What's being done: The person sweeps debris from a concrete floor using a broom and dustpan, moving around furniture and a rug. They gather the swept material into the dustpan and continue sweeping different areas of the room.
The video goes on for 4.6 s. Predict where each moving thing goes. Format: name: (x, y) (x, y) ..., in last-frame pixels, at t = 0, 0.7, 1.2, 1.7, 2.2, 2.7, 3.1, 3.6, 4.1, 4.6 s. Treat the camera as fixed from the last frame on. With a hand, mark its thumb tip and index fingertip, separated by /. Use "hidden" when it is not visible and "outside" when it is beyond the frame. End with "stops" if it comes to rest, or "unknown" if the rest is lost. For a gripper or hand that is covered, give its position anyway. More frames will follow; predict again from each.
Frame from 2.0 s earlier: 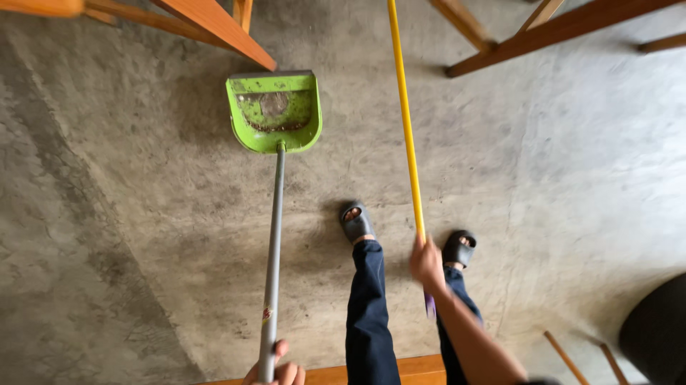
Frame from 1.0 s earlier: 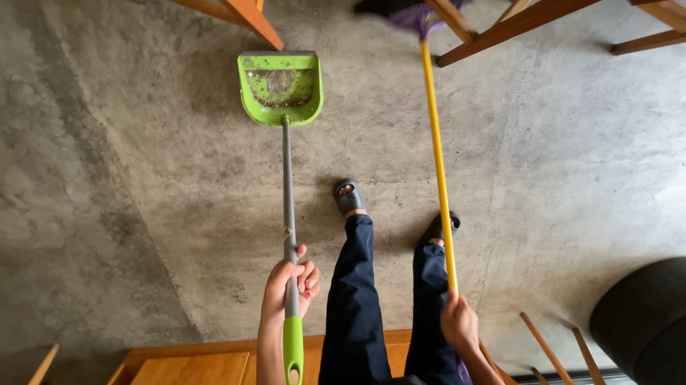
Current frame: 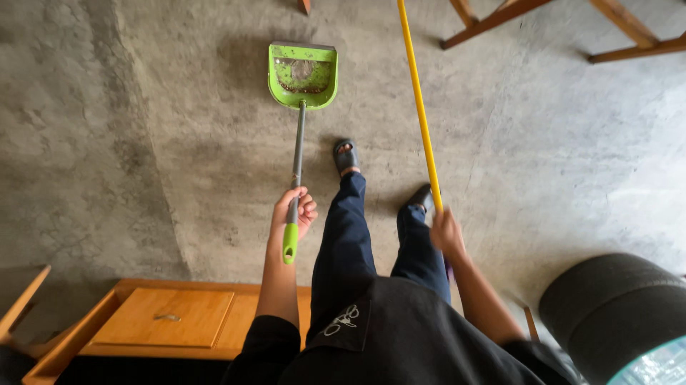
green long-handled dustpan: (302, 78) (315, 187) (348, 251) (355, 302) (367, 357) (379, 358) (415, 350) (451, 355) (462, 344) (465, 351)
purple broom with yellow handle: (420, 112) (496, 234) (503, 230) (496, 240) (422, 298) (467, 275) (413, 299) (524, 258) (477, 244) (505, 233)
left hand: (299, 189)/(300, 195) (306, 244)/(309, 250) (359, 302)/(363, 306) (388, 340)/(390, 343) (418, 383)/outside outside outside outside outside outside
right hand: (437, 209)/(439, 213) (540, 325)/(542, 333) (555, 300)/(551, 285) (578, 315)/(573, 297) (495, 317)/(485, 303) (578, 320)/(569, 302) (435, 302)/(419, 293) (639, 285)/(617, 266) (541, 247)/(528, 238) (579, 259)/(567, 242)

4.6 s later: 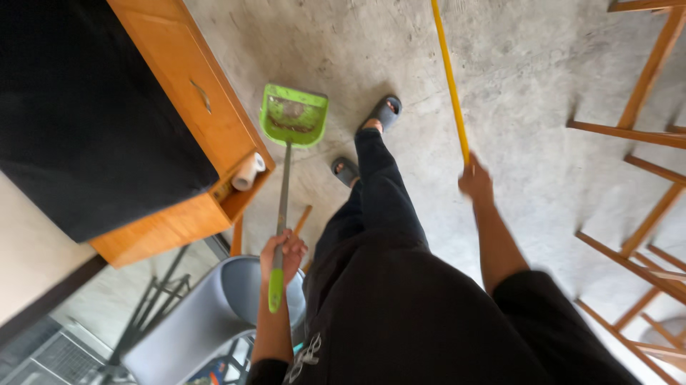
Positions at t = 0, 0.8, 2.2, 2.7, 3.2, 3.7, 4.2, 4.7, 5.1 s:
green long-handled dustpan: (293, 119) (284, 165) (434, 224) (482, 209) (580, 102) (611, 26) (657, 18) (589, 19) (637, 19)
purple broom with yellow handle: (450, 79) (332, 92) (499, 264) (487, 297) (573, 161) (522, 116) (549, 124) (573, 110) (555, 121)
left hand: (282, 235)/(286, 235) (293, 271)/(295, 267) (371, 254)/(369, 255) (447, 197)/(437, 206) (512, 104)/(504, 114) outside/(544, 5) outside outside outside
right hand: (466, 164)/(472, 146) (364, 124)/(361, 107) (475, 318)/(482, 305) (451, 364)/(453, 356) (510, 228)/(497, 229) (453, 175)/(442, 182) (482, 145)/(468, 149) (548, 116)/(533, 123) (494, 147)/(483, 148)

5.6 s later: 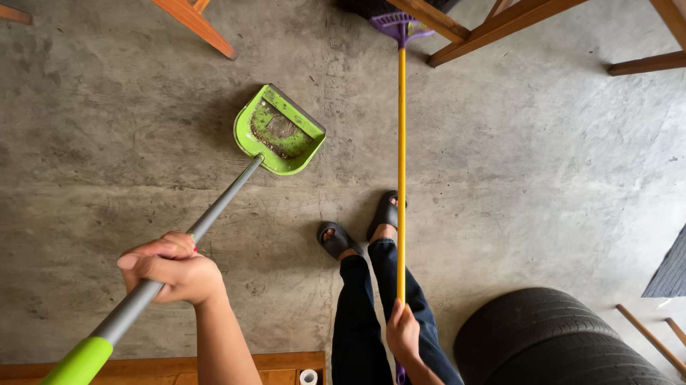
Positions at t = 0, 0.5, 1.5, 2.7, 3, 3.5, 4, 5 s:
green long-handled dustpan: (278, 132) (272, 149) (248, 175) (281, 168) (280, 141) (283, 125) (270, 150) (263, 247)
purple broom with yellow handle: (402, 171) (413, 165) (434, 247) (427, 127) (386, 74) (406, 82) (457, 182) (460, 334)
left hand: (126, 256)/(166, 255) (138, 246)/(174, 247) (167, 234)/(199, 235) (168, 237)/(198, 244) (152, 245)/(184, 252) (148, 251)/(183, 263) (159, 258)/(193, 263) (209, 311)/(228, 304)
right hand: (397, 297)/(394, 307) (418, 284)/(421, 289) (480, 374)/outside (431, 243)/(431, 251) (408, 174)/(411, 185) (420, 154)/(425, 165) (486, 302)/(490, 316) outside

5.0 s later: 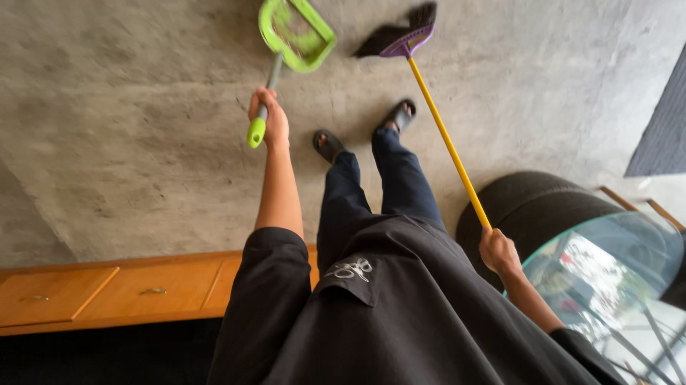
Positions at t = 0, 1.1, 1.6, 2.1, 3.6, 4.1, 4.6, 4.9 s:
green long-handled dustpan: (295, 35) (409, 141) (432, 199) (461, 191) (605, 46) outside outside outside
purple broom with yellow handle: (447, 139) (576, 137) (464, 129) (592, 154) (660, 121) outside outside outside
left hand: (260, 91)/(271, 94) (381, 230)/(377, 222) (421, 277)/(422, 271) (421, 253)/(419, 245) (541, 85)/(534, 87) outside outside outside
right hand: (484, 228)/(489, 241) (665, 199)/(654, 183) (507, 146)/(493, 131) (661, 200)/(652, 184) outside (586, 70)/(585, 75) outside (542, 17)/(550, 12)

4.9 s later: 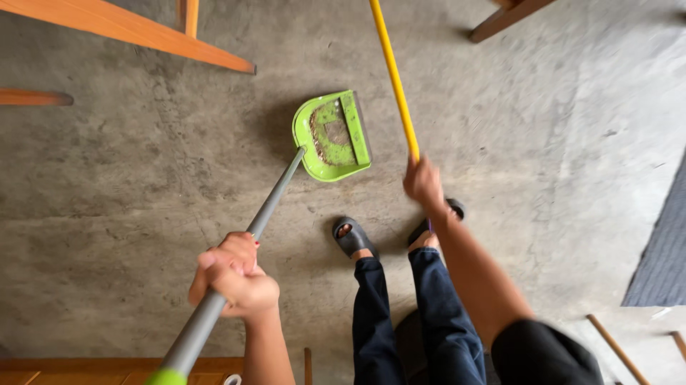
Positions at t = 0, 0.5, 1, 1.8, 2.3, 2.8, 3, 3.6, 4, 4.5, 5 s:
green long-handled dustpan: (330, 137) (317, 159) (315, 184) (345, 174) (351, 155) (338, 178) (341, 176) (314, 212) (330, 270) (516, 304) outside
purple broom with yellow handle: (394, 80) (440, 123) (442, 216) (427, 107) (444, 101) (429, 150) (429, 129) (481, 334) (575, 316) outside outside
left hand: (208, 253)/(235, 277) (213, 245)/(243, 266) (225, 242)/(252, 261) (216, 273)/(232, 288) (221, 271)/(234, 284) (229, 247)/(249, 269) (227, 242)/(248, 263) (238, 249)/(266, 247) (275, 309)/(293, 300) outside/(416, 376) outside
right hand: (407, 155)/(421, 146) (426, 222)/(420, 233) (461, 359)/(459, 372) (416, 172)/(415, 183) (429, 124)/(431, 134) (402, 289)/(394, 298) (399, 224)/(393, 234) outside outside outside outside

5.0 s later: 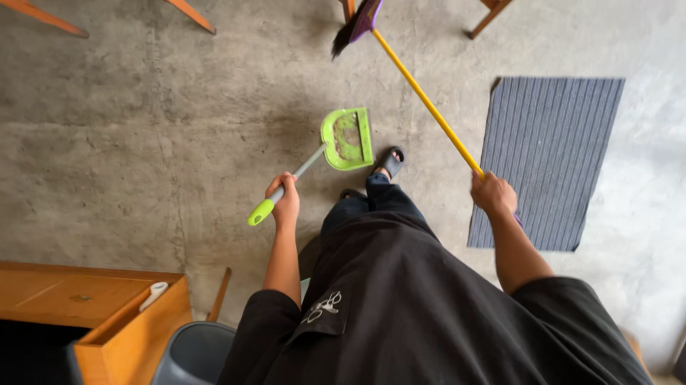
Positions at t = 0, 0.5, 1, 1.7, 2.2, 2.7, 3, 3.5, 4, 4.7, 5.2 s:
green long-handled dustpan: (346, 139) (320, 189) (283, 246) (346, 202) (383, 175) (370, 217) (371, 214) (377, 204) (355, 204) (357, 205) (369, 198)
purple broom with yellow handle: (429, 104) (442, 179) (366, 155) (463, 154) (523, 146) (377, 151) (398, 150) (558, 163) (505, 183) (606, 156) (538, 153)
left hand: (287, 175)/(295, 180) (286, 238)/(296, 240) (281, 291)/(294, 291) (327, 289)/(333, 282) (347, 258)/(350, 253) (364, 277)/(366, 276) (350, 283)/(352, 278) (321, 268)/(321, 264) (319, 263)/(320, 260) (325, 253)/(320, 260) (419, 219)/(416, 218)
right hand: (476, 173)/(486, 185) (484, 233)/(501, 250) (448, 190)/(456, 187) (561, 174)/(553, 164) (661, 190)/(654, 174) (410, 158)/(395, 149) (461, 168)/(453, 157) (650, 226)/(647, 212) (612, 233)/(608, 221) outside (622, 187)/(617, 179)

